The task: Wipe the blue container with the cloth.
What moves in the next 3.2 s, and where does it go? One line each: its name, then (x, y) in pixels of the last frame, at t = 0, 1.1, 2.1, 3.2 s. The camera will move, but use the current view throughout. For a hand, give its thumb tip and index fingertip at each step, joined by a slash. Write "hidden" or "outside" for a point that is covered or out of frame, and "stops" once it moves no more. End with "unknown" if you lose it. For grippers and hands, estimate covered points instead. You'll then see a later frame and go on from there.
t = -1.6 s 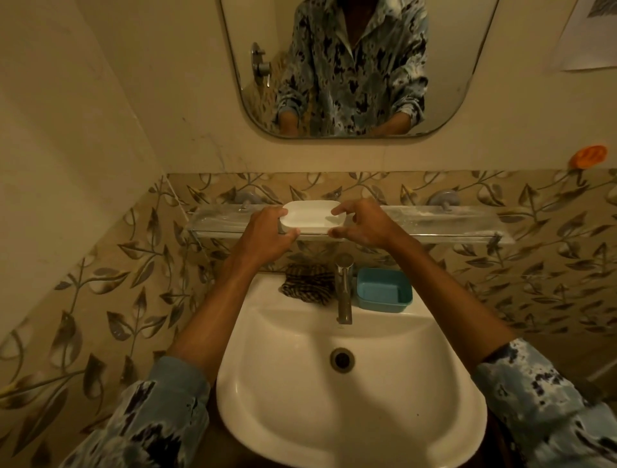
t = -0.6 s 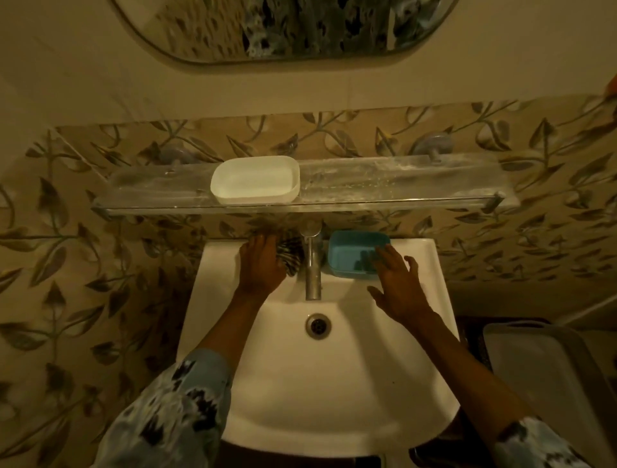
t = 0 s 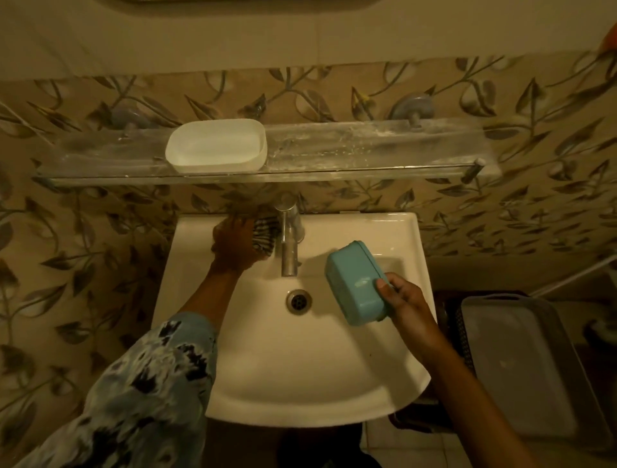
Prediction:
blue plastic container: (357, 283) (365, 345) (370, 341) (357, 305)
checkered cloth: (262, 235) (364, 296) (369, 300) (285, 308)
left hand: (266, 255)/(253, 222) (352, 294)/(356, 269) (347, 296)/(356, 285) (265, 294)/(287, 286)
right hand: (375, 281)/(363, 277) (370, 325)/(352, 332) (371, 334)/(351, 336) (398, 328)/(377, 319)

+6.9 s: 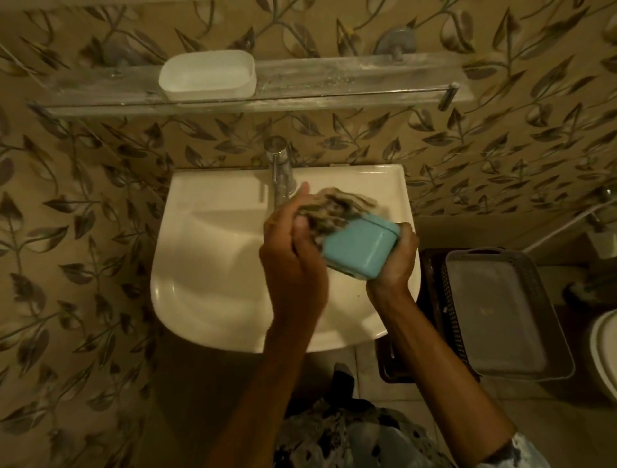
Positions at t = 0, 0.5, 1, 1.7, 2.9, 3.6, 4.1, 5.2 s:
blue plastic container: (361, 245) (374, 226) (337, 242) (371, 274) (369, 245) (331, 240) (354, 244) (371, 256)
checkered cloth: (331, 211) (312, 284) (271, 249) (361, 238) (287, 285) (287, 259) (265, 223) (338, 228)
left hand: (294, 216)/(312, 196) (291, 269)/(311, 262) (249, 237)/(272, 226) (359, 252)/(361, 217) (263, 269)/(286, 265) (278, 237)/(293, 230) (253, 214)/(268, 204) (350, 258)/(353, 226)
right hand: (393, 221)/(371, 223) (446, 212)/(393, 200) (387, 227)/(363, 234) (387, 221)/(356, 237) (459, 230)/(401, 239) (367, 238)/(346, 240) (387, 214)/(370, 229) (389, 213)/(377, 233)

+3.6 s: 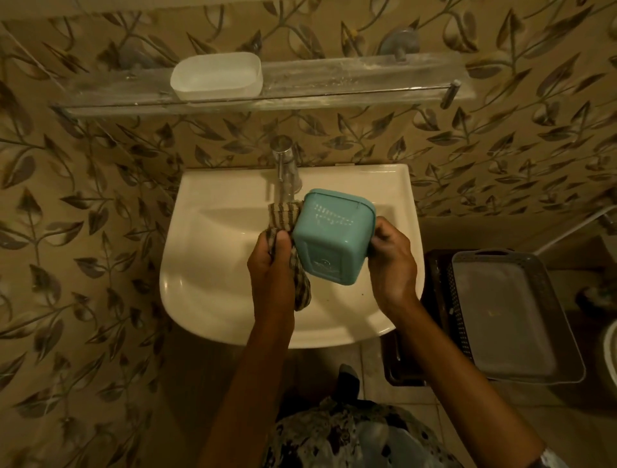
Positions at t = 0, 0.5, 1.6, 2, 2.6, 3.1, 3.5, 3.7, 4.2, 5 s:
blue plastic container: (334, 235) (356, 239) (373, 251) (365, 255) (359, 248) (354, 242) (361, 229) (366, 241) (369, 228) (351, 240)
checkered cloth: (290, 253) (269, 215) (339, 221) (363, 221) (385, 236) (252, 225) (294, 148) (379, 184) (398, 225) (352, 186)
left hand: (282, 231)/(296, 224) (257, 207)/(271, 197) (350, 250)/(354, 219) (354, 236)/(360, 209) (373, 239)/(381, 221) (227, 206)/(250, 194) (296, 165)/(288, 123) (353, 190)/(371, 161) (374, 239)/(395, 210) (330, 194)/(336, 167)
right hand: (369, 233)/(348, 235) (388, 209)/(372, 224) (391, 209)/(378, 228) (386, 210)/(372, 227) (381, 239)/(369, 246) (392, 226)/(362, 225) (407, 201)/(368, 194) (402, 197)/(366, 194) (399, 207)/(372, 203) (388, 195)/(355, 196)

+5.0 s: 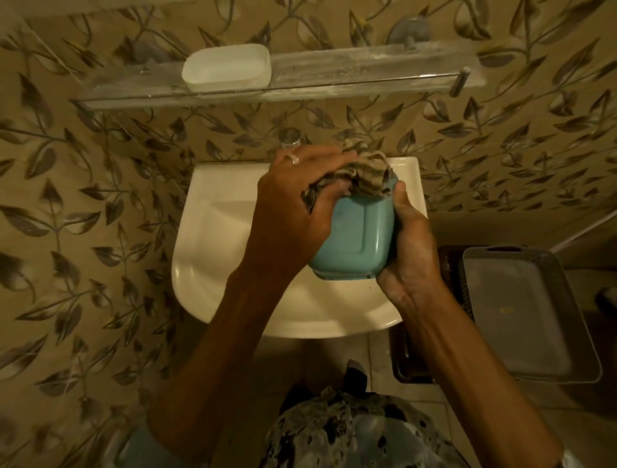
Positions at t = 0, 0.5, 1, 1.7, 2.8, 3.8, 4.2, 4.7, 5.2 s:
blue plastic container: (357, 230) (372, 235) (366, 194) (376, 248) (360, 226) (356, 247) (358, 260) (340, 266) (352, 275)
checkered cloth: (357, 174) (394, 201) (384, 235) (386, 204) (309, 276) (282, 244) (341, 246) (370, 287) (338, 278)
left hand: (335, 182)/(342, 155) (372, 208)/(386, 179) (354, 256)/(366, 236) (372, 221)/(377, 189) (294, 240)/(313, 238) (280, 233)/(282, 217) (343, 252)/(328, 234) (361, 295)/(387, 276) (353, 308)/(354, 280)
right hand: (394, 184)/(361, 185) (379, 201)/(367, 197) (417, 183)/(376, 190) (393, 210)/(369, 210) (355, 239)/(355, 220) (380, 221)/(369, 219) (372, 239)/(360, 234) (376, 240)/(361, 258) (370, 251)/(358, 244)

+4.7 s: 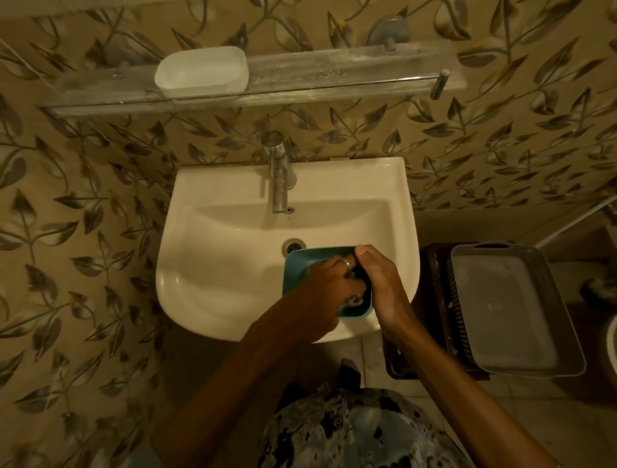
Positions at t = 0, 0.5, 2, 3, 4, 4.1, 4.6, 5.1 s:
blue plastic container: (323, 273) (336, 282) (331, 266) (323, 265) (310, 256) (314, 253) (324, 251) (330, 237)
checkered cloth: (355, 292) (323, 283) (326, 274) (323, 276) (333, 271) (338, 281) (328, 260) (354, 259)
left hand: (346, 301)/(372, 281) (338, 314)/(339, 285) (317, 308)/(338, 269) (321, 305)/(322, 266) (336, 297)/(348, 260) (341, 289)/(349, 258) (305, 291)/(331, 255) (368, 290)/(366, 248)
right hand: (359, 247)/(345, 264) (353, 257)/(342, 250) (350, 230)/(337, 233) (342, 232)/(331, 231) (333, 226)/(330, 216) (336, 227)/(332, 215) (345, 224)/(341, 212) (356, 220)/(353, 210)

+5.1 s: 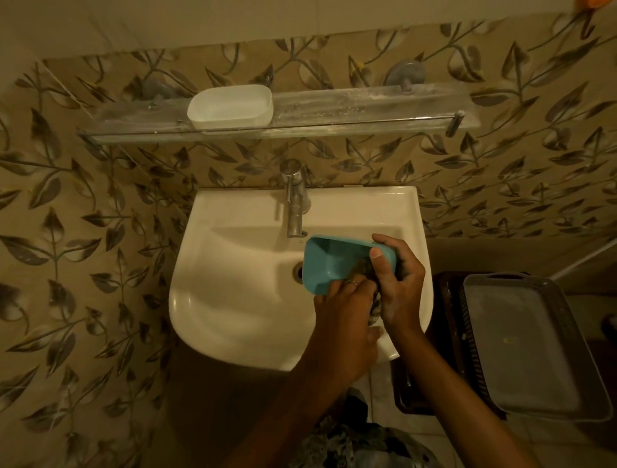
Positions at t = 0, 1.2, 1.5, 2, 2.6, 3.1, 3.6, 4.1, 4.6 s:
blue plastic container: (345, 264) (351, 264) (362, 247) (354, 250) (359, 269) (353, 276) (360, 267) (349, 272) (352, 275)
checkered cloth: (369, 288) (357, 293) (358, 293) (359, 279) (346, 284) (366, 304) (352, 295) (362, 311) (347, 298)
left hand: (382, 320)/(382, 277) (346, 319)/(370, 292) (367, 288)/(388, 268) (361, 309)/(374, 277) (335, 320)/(347, 295) (382, 316)/(384, 271) (336, 326)/(354, 277) (364, 310)/(387, 270) (331, 334)/(350, 293)
right hand: (373, 250)/(369, 239) (369, 246)/(346, 246) (381, 232)/(358, 231) (376, 231)/(349, 231) (393, 238)/(344, 245) (385, 255)/(351, 254) (391, 240)/(358, 228) (377, 253)/(344, 242) (380, 253)/(349, 238)

